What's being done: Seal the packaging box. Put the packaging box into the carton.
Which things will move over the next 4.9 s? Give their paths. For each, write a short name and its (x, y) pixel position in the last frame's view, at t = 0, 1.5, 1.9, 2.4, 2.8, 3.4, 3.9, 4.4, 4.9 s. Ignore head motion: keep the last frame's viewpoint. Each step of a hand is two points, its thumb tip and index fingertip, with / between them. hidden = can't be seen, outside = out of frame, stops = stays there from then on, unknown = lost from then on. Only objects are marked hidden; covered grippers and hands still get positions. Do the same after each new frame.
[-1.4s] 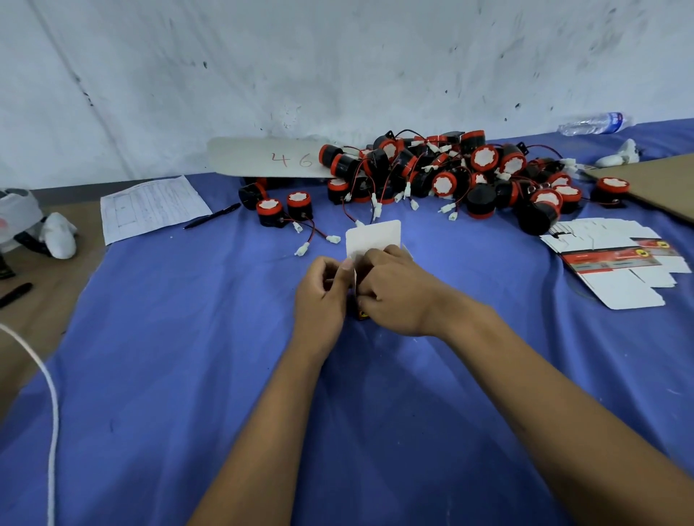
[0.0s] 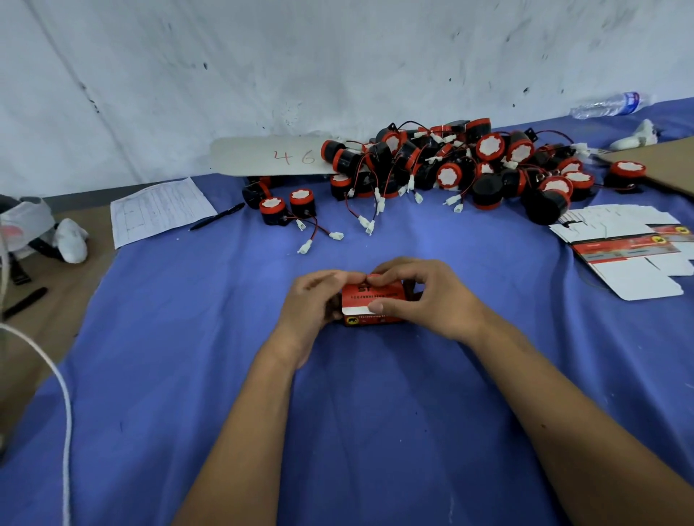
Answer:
red and white packaging box: (373, 303) (369, 295) (373, 294) (368, 293) (362, 292) outside hidden hidden hidden
red and white packaging box: (622, 253) (622, 253) (622, 253) (622, 253) (622, 253) (622, 253) (622, 253) (614, 241) (612, 248)
left hand: (346, 281)/(364, 279) (357, 287)/(365, 266) (352, 292)/(362, 285) (367, 303)/(360, 298) (364, 307)/(365, 300) outside outside (563, 254)/(554, 247) (572, 235)/(571, 237)
right hand: (371, 305)/(371, 285) (380, 288)/(367, 277) (399, 293)/(383, 282) (397, 302)/(378, 285) (379, 305)/(369, 290) outside unknown

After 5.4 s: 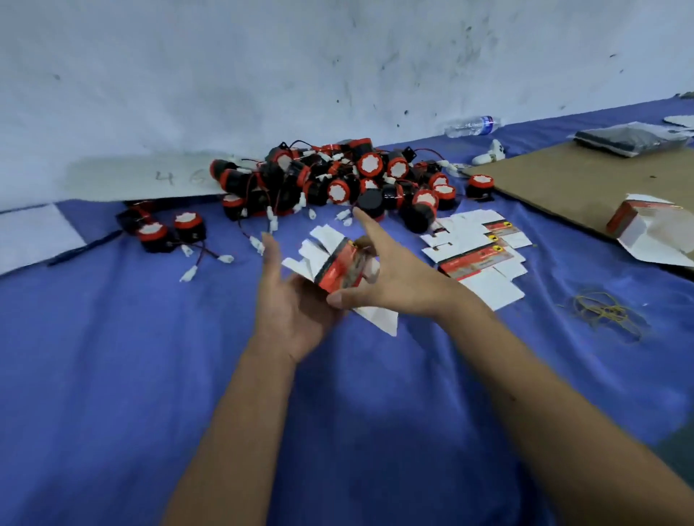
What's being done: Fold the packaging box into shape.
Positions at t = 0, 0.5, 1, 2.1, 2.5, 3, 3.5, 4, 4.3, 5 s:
red and white packaging box: (343, 271) (222, 303) (224, 291) (238, 307) (224, 314) (257, 297) (234, 308) (246, 291) (260, 297) (264, 301)
left hand: (283, 230)/(343, 244) (181, 308)/(201, 284) (202, 311)/(205, 274) (229, 305)/(230, 272) (208, 295)/(219, 291) (200, 267)/(229, 245) (219, 291)/(223, 262) (207, 291)/(222, 253) (220, 299)/(239, 258) (224, 297)/(245, 272)
right hand: (336, 302)/(359, 214) (228, 324)/(237, 260) (229, 306)/(243, 264) (268, 306)/(252, 253) (229, 304)/(219, 257) (280, 284)/(249, 263) (247, 280)/(222, 281) (248, 294)/(241, 271) (259, 293)/(252, 271) (259, 316)/(259, 299)

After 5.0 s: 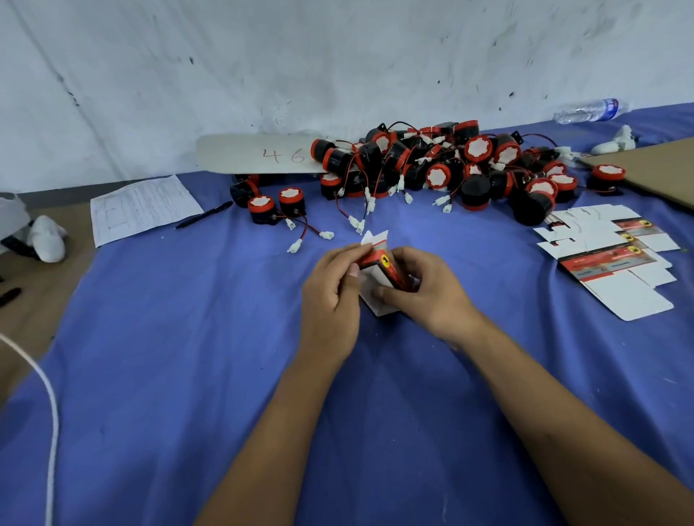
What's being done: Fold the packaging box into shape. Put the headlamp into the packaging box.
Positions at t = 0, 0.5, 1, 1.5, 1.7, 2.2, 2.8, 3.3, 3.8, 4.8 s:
red and white packaging box: (383, 277) (390, 275) (384, 268) (380, 286) (370, 288) (358, 311) (399, 261) (403, 252) (322, 279) (329, 284)
black and red headlamp with wire: (531, 208) (531, 208) (531, 208) (531, 208) (531, 208) (531, 208) (531, 208) (494, 221) (393, 275) (336, 270)
left hand: (348, 267)/(366, 246) (362, 260)/(380, 240) (361, 248)/(359, 225) (332, 243)/(364, 254) (325, 238)/(339, 239) (322, 245)/(338, 279) (374, 258)/(379, 247) (374, 260)/(379, 239) (292, 296)/(303, 272) (322, 289)/(331, 262)
right hand: (376, 290)/(377, 274) (387, 279)/(384, 265) (374, 280)/(377, 259) (376, 283)/(358, 258) (371, 283)/(356, 259) (390, 320)/(348, 288) (446, 238)/(422, 237) (477, 236)/(496, 234) (392, 264)/(417, 253) (350, 281)/(329, 251)

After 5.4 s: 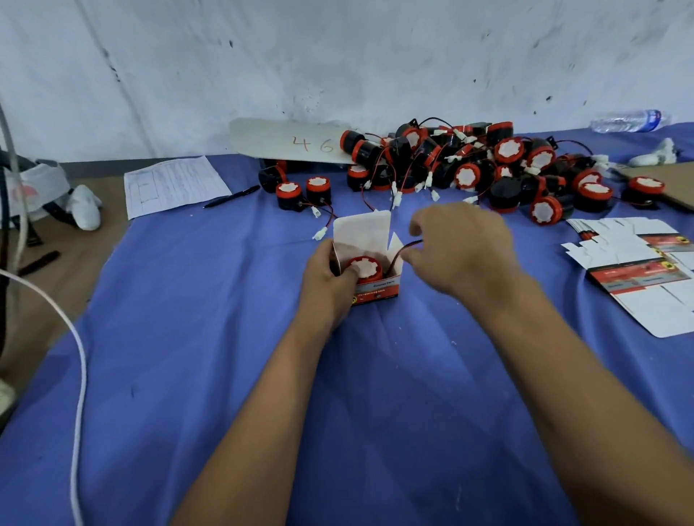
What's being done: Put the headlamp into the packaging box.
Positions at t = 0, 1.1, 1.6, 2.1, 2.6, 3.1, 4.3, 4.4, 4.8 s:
left hand: (355, 264)/(358, 247) (366, 266)/(357, 255) (361, 268)/(359, 260) (365, 277)/(364, 265) (367, 280)/(363, 261) (381, 271)/(362, 255) (378, 299)/(370, 262) (375, 299)/(370, 263) (364, 249)/(372, 264)
right hand: (410, 241)/(418, 235) (380, 237)/(372, 239) (374, 246)/(368, 240) (371, 251)/(363, 250) (369, 247)/(355, 237) (383, 248)/(383, 249) (378, 269)/(371, 275) (376, 272)/(374, 285) (379, 262)/(384, 282)

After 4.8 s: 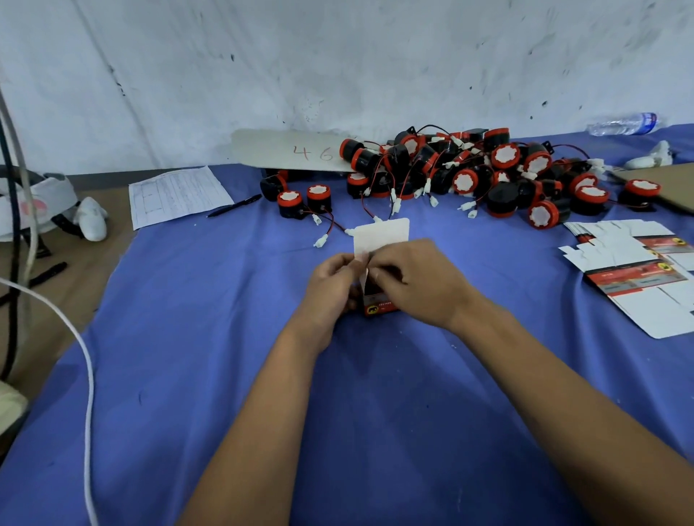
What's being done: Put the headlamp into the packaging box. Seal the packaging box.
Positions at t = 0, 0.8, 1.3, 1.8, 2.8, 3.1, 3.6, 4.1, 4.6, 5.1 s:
red and white packaging box: (380, 277) (390, 294) (388, 292) (391, 287) (395, 290) (397, 289) (391, 287) (395, 284) (391, 281) (613, 286)
left hand: (364, 256)/(372, 270) (373, 280)/(385, 266) (380, 290)/(380, 280) (388, 300)/(381, 277) (396, 298)/(386, 264) (393, 302)/(388, 265) (395, 294)/(377, 256) (385, 287)/(385, 275) (381, 295)/(381, 288) (595, 281)/(598, 270)
right hand: (379, 268)/(384, 288) (411, 280)/(392, 271) (388, 293)/(390, 277) (387, 292)/(387, 275) (396, 274)/(387, 273) (397, 278)/(388, 263) (401, 283)/(376, 270) (410, 287)/(401, 276) (402, 296)/(405, 288) (638, 271)/(642, 279)

